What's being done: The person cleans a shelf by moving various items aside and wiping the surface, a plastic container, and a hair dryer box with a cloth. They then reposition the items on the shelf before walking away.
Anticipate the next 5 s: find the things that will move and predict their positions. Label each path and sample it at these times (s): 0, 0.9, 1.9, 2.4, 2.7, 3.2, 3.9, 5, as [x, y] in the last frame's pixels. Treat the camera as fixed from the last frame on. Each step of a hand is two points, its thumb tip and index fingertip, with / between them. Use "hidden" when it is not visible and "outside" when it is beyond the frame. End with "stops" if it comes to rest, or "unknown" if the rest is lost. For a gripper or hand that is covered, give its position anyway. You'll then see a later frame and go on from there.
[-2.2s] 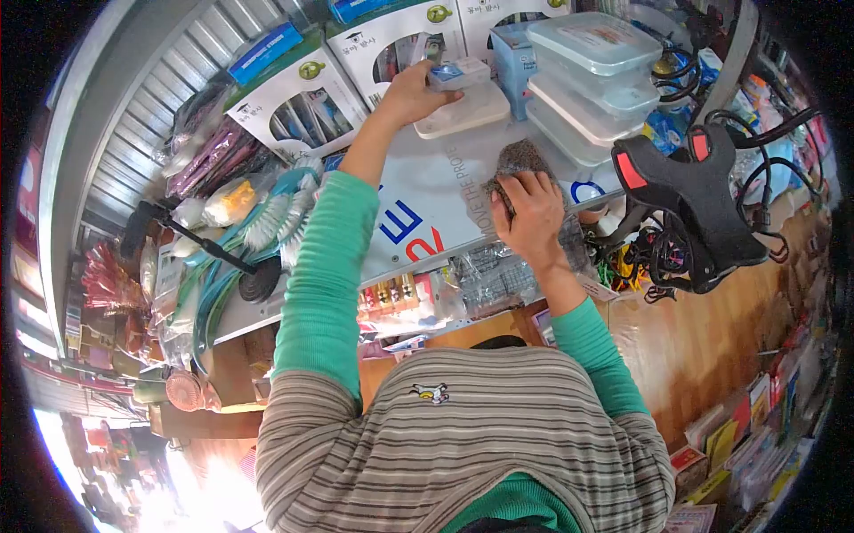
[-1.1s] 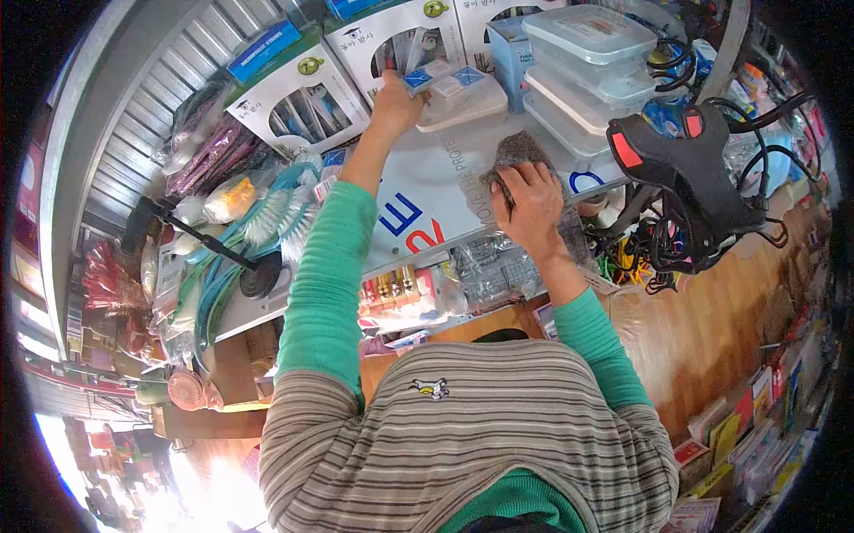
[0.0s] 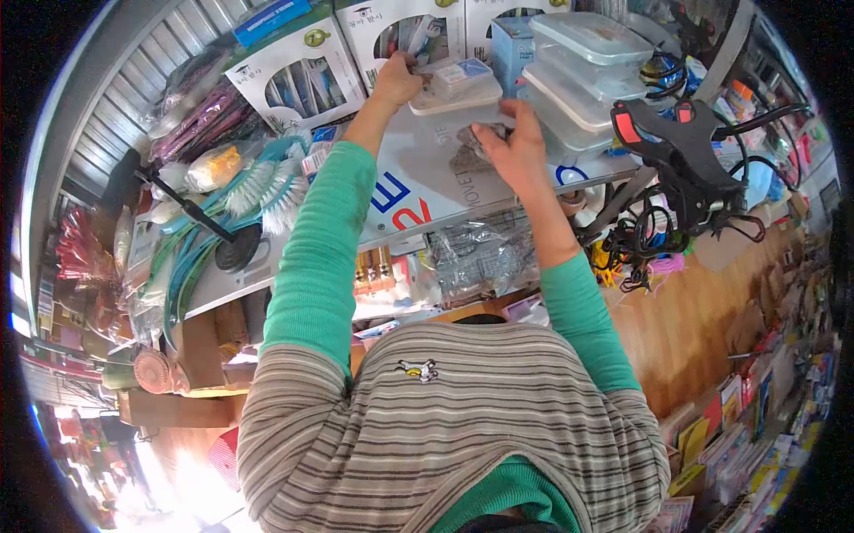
grey cleaning cloth: [480, 144] [475, 117] [484, 154] [489, 153] [491, 152] [491, 152] [475, 145] [474, 156]
floss pick box with blue label: [432, 69] [423, 79] [356, 119] stops
floss pick box with blue label: hidden [329, 193] [339, 189] [345, 153] [407, 69] [428, 64] [402, 77] [344, 105]
left hand: [428, 78]/[410, 63] [442, 104]/[403, 76] [316, 188]/[298, 164] [359, 158]/[343, 140] [403, 85]/[404, 61] [443, 89]/[424, 58] [416, 88]/[400, 100] [341, 187]/[310, 157]
right hand: [480, 127]/[504, 104] [464, 83]/[478, 67] [493, 139]/[501, 135] [497, 139]/[507, 137] [498, 138]/[507, 137] [502, 138]/[509, 133] [473, 121]/[485, 102] [472, 156]/[484, 137]

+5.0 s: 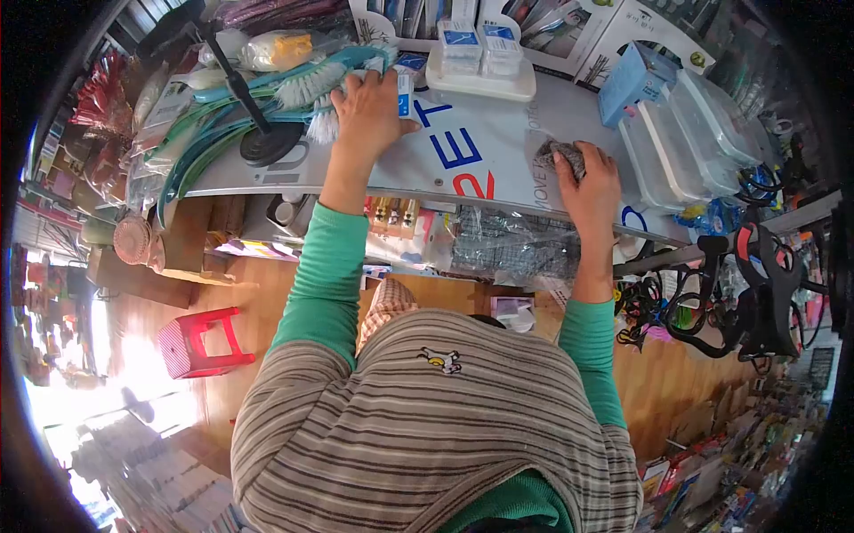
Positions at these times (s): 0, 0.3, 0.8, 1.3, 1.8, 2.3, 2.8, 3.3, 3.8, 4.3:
grey cleaning cloth: [562, 157] [564, 157] [562, 156] [561, 156] [561, 150] [513, 126] [510, 129] [525, 106] stops
shallow white-lidded container: [480, 81] [480, 81] [480, 81] [480, 81] [480, 81] [466, 74] [462, 70] [480, 79] stops
floss pick box with blue label: [460, 63] [460, 63] [460, 63] [460, 63] [460, 63] [448, 60] stops
floss pick box with blue label: [400, 93] [399, 82] [465, 19] [457, 27] [453, 24] stops
floss pick box with blue label: [412, 64] [412, 64] [412, 64] [412, 64] [412, 64] [412, 64] [412, 64] [402, 65] [391, 67] outside
left hand: [412, 123]/[394, 77] [416, 108]/[385, 60] [482, 40]/outside [458, 59]/[451, 10] [453, 58]/[436, 1] [442, 16]/[433, 22] [432, 10]/[427, 17] [406, 73]/[399, 50] [402, 66]/[385, 45] outside
right hand: [561, 157]/[579, 144] [562, 156]/[582, 147] [563, 157]/[583, 150] [561, 156]/[580, 148] [568, 135]/[583, 121] [498, 94]/[518, 54] [496, 98]/[510, 47] [534, 75]/[541, 57] [530, 72]/[537, 65] [528, 72]/[533, 68]

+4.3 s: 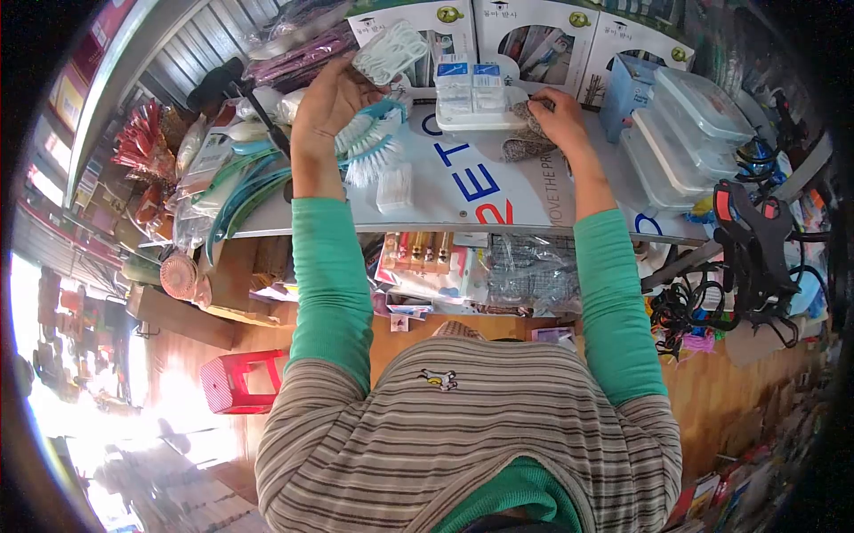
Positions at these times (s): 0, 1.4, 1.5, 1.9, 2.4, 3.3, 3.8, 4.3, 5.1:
grey cleaning cloth: [530, 133] [527, 134] [524, 135] [516, 135] [567, 183] [597, 188] [581, 189] [553, 152] [553, 152]
floss pick box with blue label: [390, 52] [493, 66] stops
floss pick box with blue label: [394, 188] [394, 188] [394, 188] [394, 188] [421, 132] [551, 88] [553, 128] [544, 121] [518, 98]
left hand: [348, 52]/[378, 51] [498, 76]/[466, 53] [451, 77]/[426, 55] [414, 204]/[379, 177] [427, 154]/[403, 126] [557, 113]/[533, 81] [509, 122]/[547, 137] [505, 136]/[531, 143] [431, 171]/[418, 167]
right hand: [529, 104]/[534, 99] [526, 101]/[533, 96] [526, 101]/[533, 95] [526, 98]/[536, 93] [581, 170]/[592, 159] [581, 185]/[593, 176] [579, 170]/[598, 155] [538, 145]/[555, 99] [508, 115]/[519, 76]

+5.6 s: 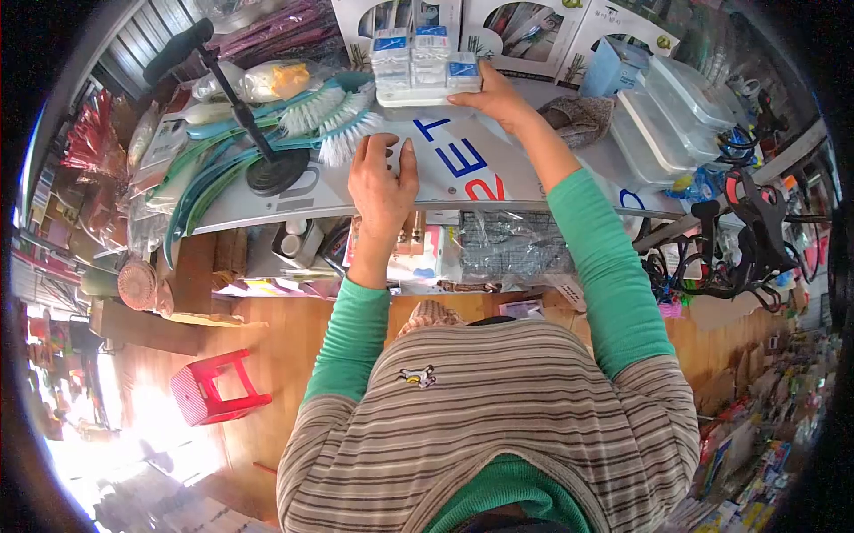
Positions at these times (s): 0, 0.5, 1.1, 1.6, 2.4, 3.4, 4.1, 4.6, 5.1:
grey cleaning cloth: [576, 120] [576, 120] [576, 120] [576, 120] [355, 129] [449, 200] [584, 276] [612, 296] [602, 271]
shallow white-lidded container: [427, 95] [446, 92] stops
clear container with pale blue lid: [691, 93] [691, 93] [691, 88] [402, 154] [407, 119] [400, 148] [543, 94] [564, 87] [564, 87]
left hand: [409, 147]/[397, 143] [409, 144]/[400, 147] [409, 148]/[401, 149] [367, 151]/[388, 137] [371, 125]/[380, 114] [358, 132]/[389, 127] [558, 65]/[549, 45] [557, 79]/[562, 60] [607, 104]/[626, 70]
right hand: [450, 99]/[465, 69] [586, 87]/[647, 63] [656, 105]/[702, 94] [440, 217]/[450, 147] [399, 172]/[409, 121] [434, 218]/[460, 185] [609, 280]/[604, 270] [627, 299]/[624, 289] [618, 273]/[612, 266]

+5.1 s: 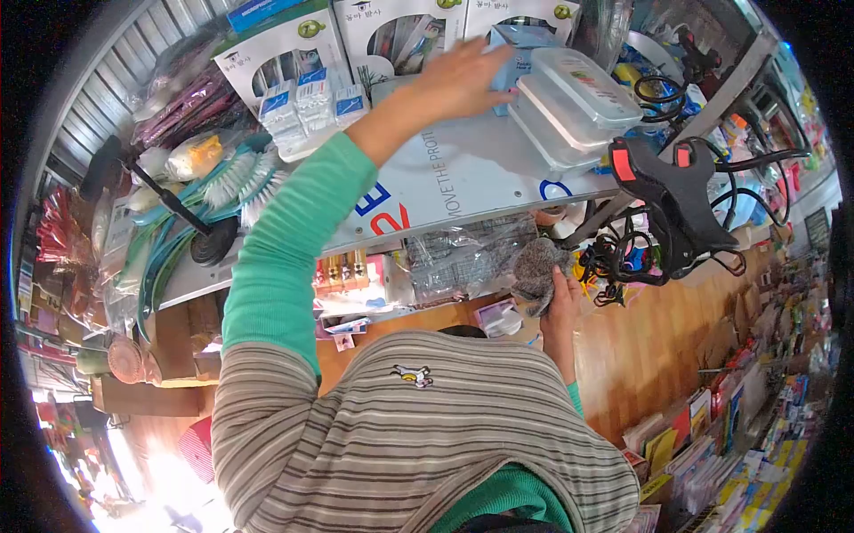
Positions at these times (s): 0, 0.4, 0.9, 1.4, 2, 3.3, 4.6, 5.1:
grey cleaning cloth: [536, 270] [548, 280] [542, 240] [382, 242] [451, 151] [539, 254] [546, 280] [541, 279]
clear container with pale blue lid: [584, 87] [582, 82] [474, 100] [448, 162] [425, 213] [432, 70] [418, 78] [418, 78]
clear container with white lid: [563, 120] [563, 120] [563, 120] [563, 120] [563, 120] [563, 120] [561, 110] [511, 241]
left hand: [499, 98]/[513, 55] [600, 142]/[610, 100] [431, 122]/[432, 94] [379, 188]/[391, 166] [381, 257]/[396, 230] [421, 96]/[373, 15] [572, 156]/[580, 126] [482, 317]/[500, 275]
right hand: [557, 267]/[550, 261] [566, 280]/[560, 273] [559, 240]/[551, 236] [413, 268]/[401, 239] [484, 151]/[477, 130] [563, 263]/[554, 251] [566, 287]/[560, 277] [574, 228]/[536, 207]

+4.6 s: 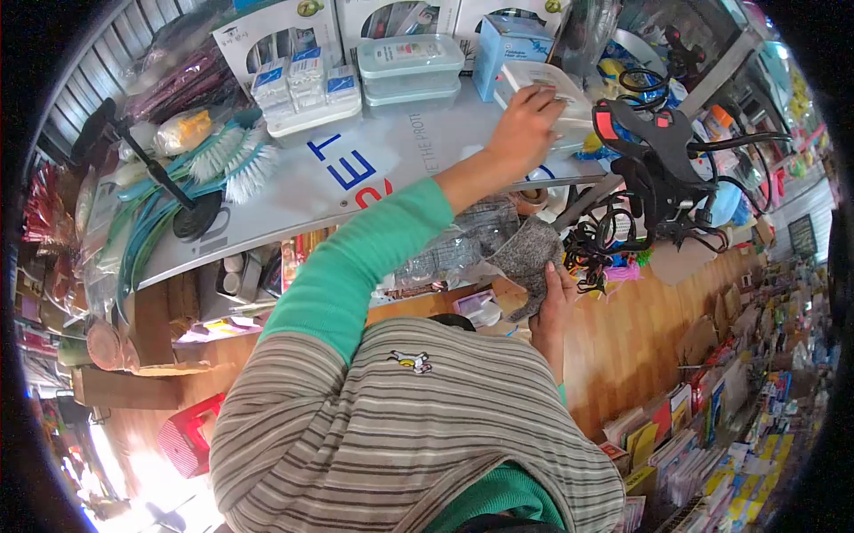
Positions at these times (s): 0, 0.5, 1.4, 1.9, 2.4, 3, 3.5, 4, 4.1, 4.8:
grey cleaning cloth: [528, 260] [522, 256] [505, 245] [344, 220] [379, 297] [455, 261] [477, 229] [491, 237] [493, 246] [517, 222]
clear container with white lid: [547, 95] [495, 214] [392, 200] [369, 229] [293, 102] [413, 35] [406, 30] stops
shallow container with pale blue lid: [560, 137] [560, 137] [560, 137] [560, 137] [560, 137] [560, 137] [560, 137] [560, 137] [533, 108] [447, 127]
left hand: [556, 139]/[565, 110] [467, 287]/[485, 243] [365, 197]/[383, 187] [337, 230]/[355, 210] [249, 81]/[274, 80] [414, 2]/[399, 4] [437, 58]/[464, 32] [560, 170]/[579, 121] [563, 168]/[579, 124] [425, 202]/[430, 125]
right hand: [549, 266]/[543, 257] [557, 205]/[520, 185] [502, 264]/[503, 248] [352, 291]/[340, 246] [400, 318]/[401, 304] [478, 289]/[482, 280] [501, 248]/[505, 245] [509, 258]/[513, 252] [513, 262]/[516, 256] [536, 231]/[533, 229]

